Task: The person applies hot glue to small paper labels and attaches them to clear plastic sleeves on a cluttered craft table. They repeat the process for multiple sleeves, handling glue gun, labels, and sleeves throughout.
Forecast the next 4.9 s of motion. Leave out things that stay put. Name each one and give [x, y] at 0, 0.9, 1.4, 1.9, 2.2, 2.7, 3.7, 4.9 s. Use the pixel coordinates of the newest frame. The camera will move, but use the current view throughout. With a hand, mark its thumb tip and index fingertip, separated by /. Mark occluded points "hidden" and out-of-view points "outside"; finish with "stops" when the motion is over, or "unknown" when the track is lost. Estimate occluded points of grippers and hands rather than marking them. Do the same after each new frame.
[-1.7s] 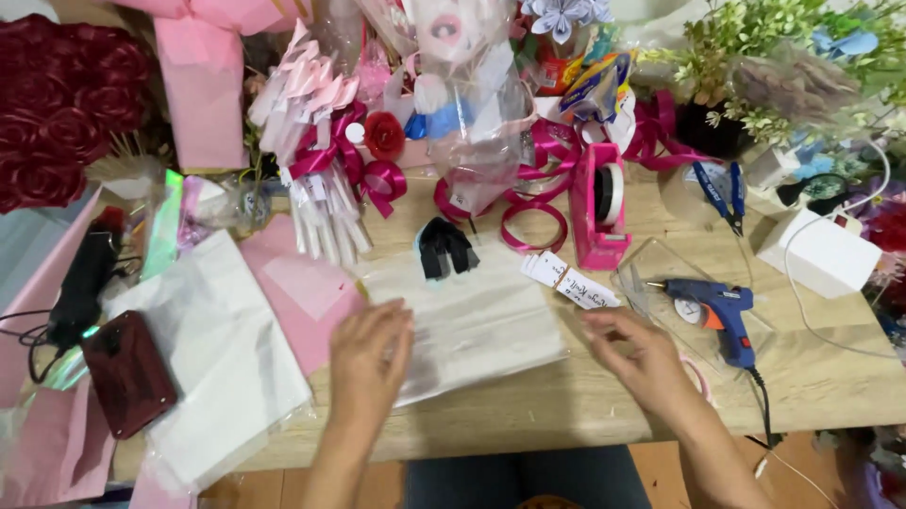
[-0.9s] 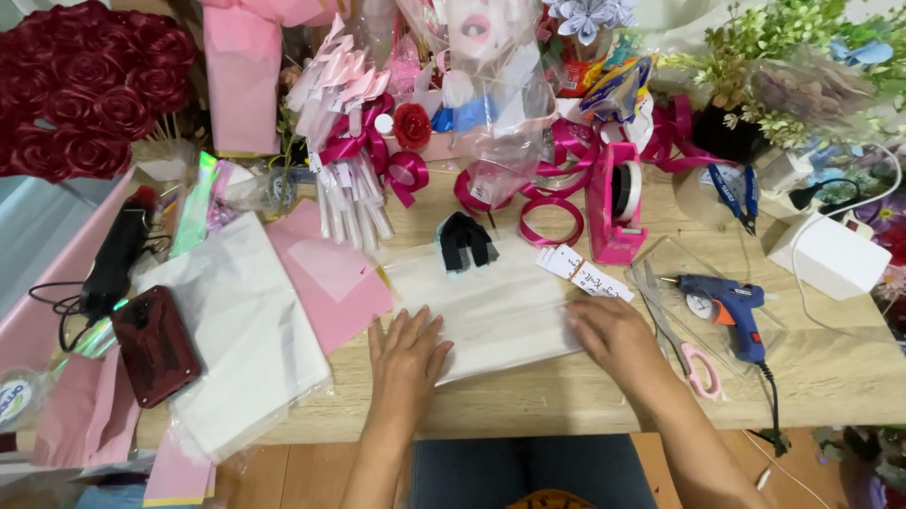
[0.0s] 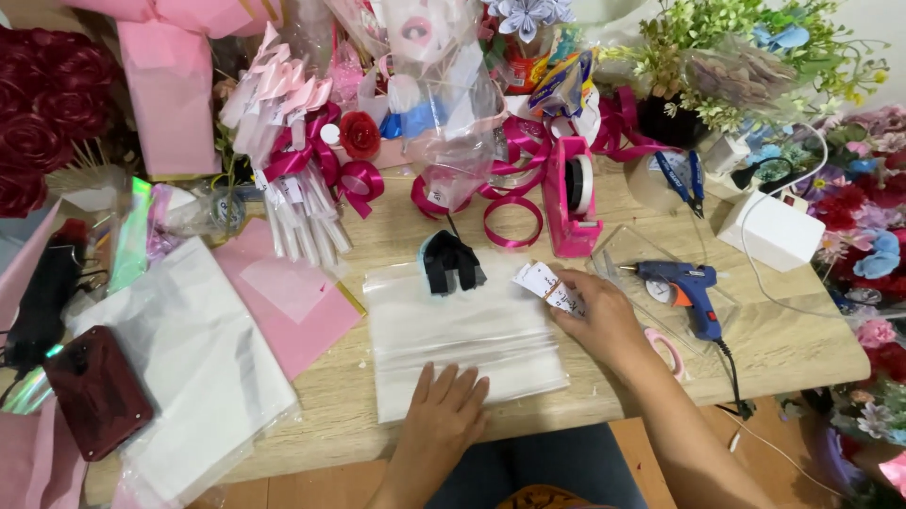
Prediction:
bundle of white paper labels: [549, 288] [505, 336] [525, 345] [519, 344] [497, 322] [495, 229] stops
single white handwritten label: hidden hidden hidden hidden [522, 383] [548, 368] [566, 351] [573, 340]
blue hot glue gun: [687, 286] [687, 286] [687, 286] [687, 286] [687, 286] [687, 286] [687, 286] [710, 279]
clear plastic sleeve: [464, 339] [446, 339] stops
left hand: [487, 410]/[485, 381] [484, 325]/[522, 320] [497, 330]/[535, 330] [495, 327]/[533, 331] [476, 306]/[513, 310] [492, 231]/[487, 202] [555, 339]/[564, 321] [579, 336]/[576, 332]
right hand: [552, 312]/[555, 272] [530, 412]/[520, 370] [534, 388]/[528, 370] [534, 389]/[527, 379] [543, 408]/[536, 402] [572, 387]/[573, 379] [658, 341]/[661, 326] [703, 303]/[703, 291]

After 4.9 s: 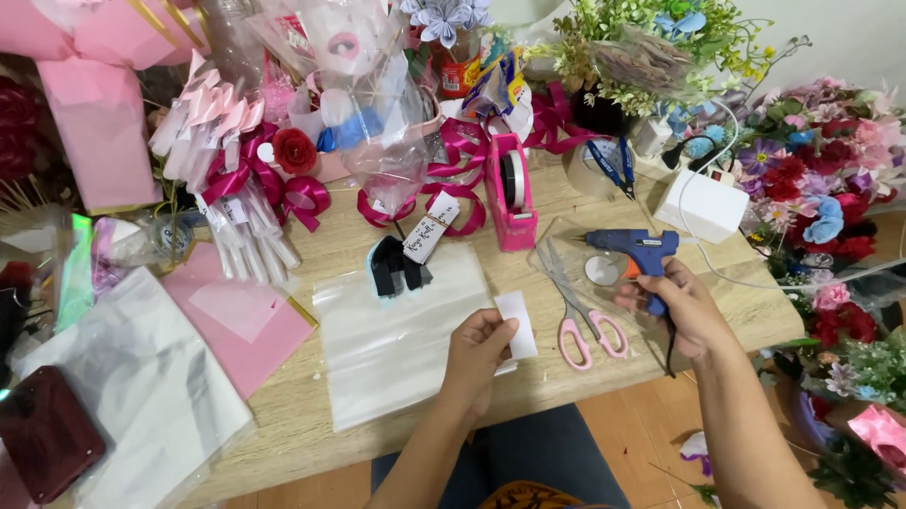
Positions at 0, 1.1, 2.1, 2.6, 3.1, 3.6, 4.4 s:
single white handwritten label: [515, 325] [511, 306] [509, 308] [504, 304] [493, 299] [478, 293] [481, 296]
blue hot glue gun: [641, 253] [574, 316] [575, 317] [572, 321] [570, 329] [571, 341] [584, 337]
left hand: [519, 321]/[518, 317] [499, 309]/[505, 298] [498, 310]/[507, 298] [490, 306]/[492, 303] [480, 297]/[481, 295] [465, 296]/[466, 291] [474, 306]/[473, 306]
right hand: [636, 277]/[637, 266] [567, 344]/[583, 318] [564, 341]/[578, 320] [566, 346]/[579, 322] [568, 355]/[579, 326] [569, 366]/[574, 342] [576, 363]/[593, 329]

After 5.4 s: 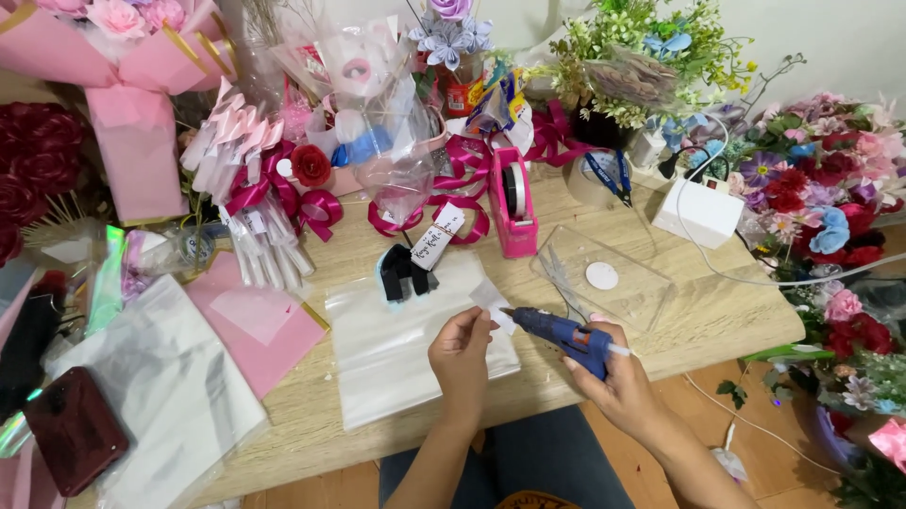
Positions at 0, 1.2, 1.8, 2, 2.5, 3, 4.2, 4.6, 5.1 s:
single white handwritten label: [493, 305] [433, 315] [450, 319] [470, 358] [485, 400] [490, 399] [407, 299] stops
blue hot glue gun: [572, 338] [625, 272] [624, 278] stops
left hand: [485, 315]/[485, 310] [424, 326]/[429, 323] [442, 327]/[445, 326] [448, 354]/[460, 354] [475, 403]/[472, 406] [482, 407]/[478, 404] [380, 329]/[371, 329] [424, 341]/[405, 324] [425, 335]/[399, 306]
right hand: [573, 364]/[585, 329] [626, 282]/[651, 307] [623, 296]/[650, 286] [581, 309]/[574, 301] [492, 346]/[485, 342] [484, 356]/[485, 354] [431, 288]/[432, 287] [437, 289]/[438, 290] [443, 292]/[443, 290]

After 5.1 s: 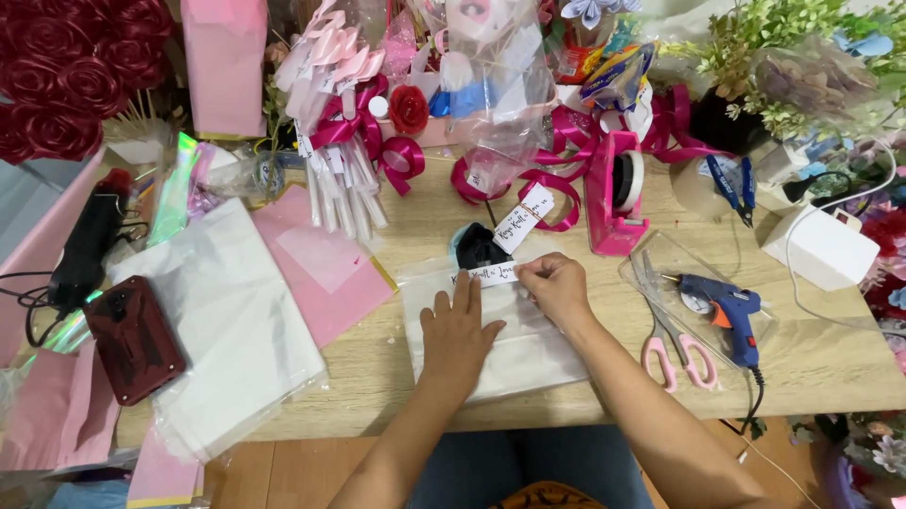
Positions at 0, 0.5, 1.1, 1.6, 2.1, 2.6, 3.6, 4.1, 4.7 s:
bundle of white paper labels: [524, 218] [524, 218] [524, 218] [524, 218] [517, 218] [546, 215] stops
single white handwritten label: [487, 274] [485, 275] [487, 276] [478, 278] [478, 278] [478, 278] [478, 289] [497, 317] hidden
clear plastic sleeve: [500, 329] [500, 329] [500, 329] [500, 329] [500, 329] [494, 333] [488, 338] [491, 350] [513, 376]
magenta ribbon ring: [551, 202] [551, 202] [551, 202] [551, 202] [564, 203] [578, 212] stops
left hand: [500, 320]/[475, 282] [503, 320]/[474, 285] [501, 322]/[472, 285] [494, 323]/[464, 292] [465, 359]/[440, 326] [429, 346]/[401, 311] [432, 351]/[404, 314] [501, 424]/[439, 363] [493, 407]/[485, 382]
right hand: [519, 275]/[519, 273] [509, 272]/[506, 253] [491, 300]/[498, 271] [535, 265]/[527, 241] [527, 230]/[507, 191] [550, 318]/[558, 294] [538, 365]/[536, 346] [485, 420]/[506, 385] [539, 411]/[543, 390]

